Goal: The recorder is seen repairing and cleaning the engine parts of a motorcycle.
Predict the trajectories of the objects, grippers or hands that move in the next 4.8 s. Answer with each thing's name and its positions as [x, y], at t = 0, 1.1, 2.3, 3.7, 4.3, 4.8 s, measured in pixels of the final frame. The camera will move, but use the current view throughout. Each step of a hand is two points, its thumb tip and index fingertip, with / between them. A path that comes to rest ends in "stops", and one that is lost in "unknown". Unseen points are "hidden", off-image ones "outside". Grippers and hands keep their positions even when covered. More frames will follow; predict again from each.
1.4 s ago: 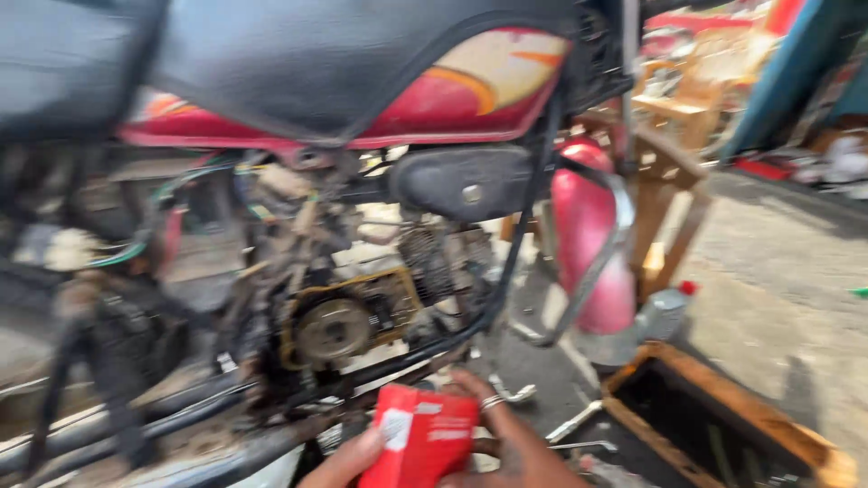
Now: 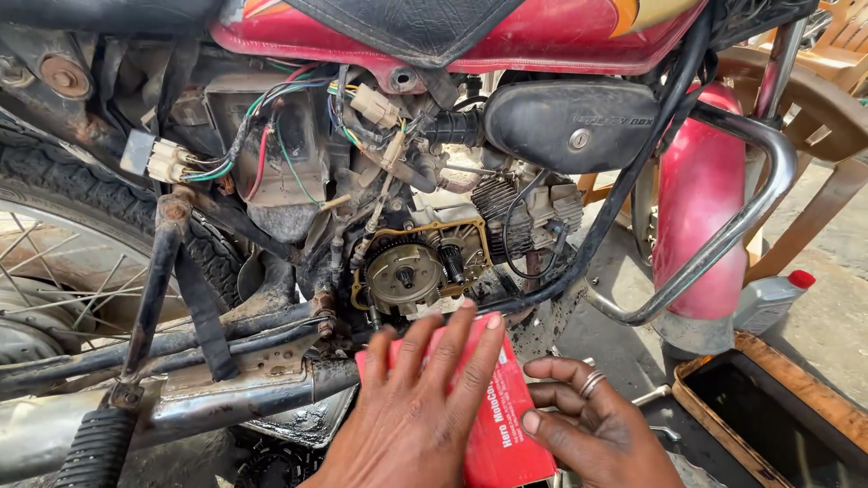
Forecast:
red Hero spare parts box: [458, 404] [451, 418] [459, 382] [461, 372] [468, 379] [474, 384]
left hand: [481, 439]/[477, 314] [453, 485]/[486, 334] [462, 471]/[497, 304] [461, 453]/[488, 301] [475, 465]/[500, 304] [478, 472]/[504, 308]
right hand: [536, 421]/[532, 373] [527, 451]/[519, 404] [514, 398]/[511, 364] [512, 387]/[507, 364] [522, 390]/[515, 358] [528, 393]/[519, 365]

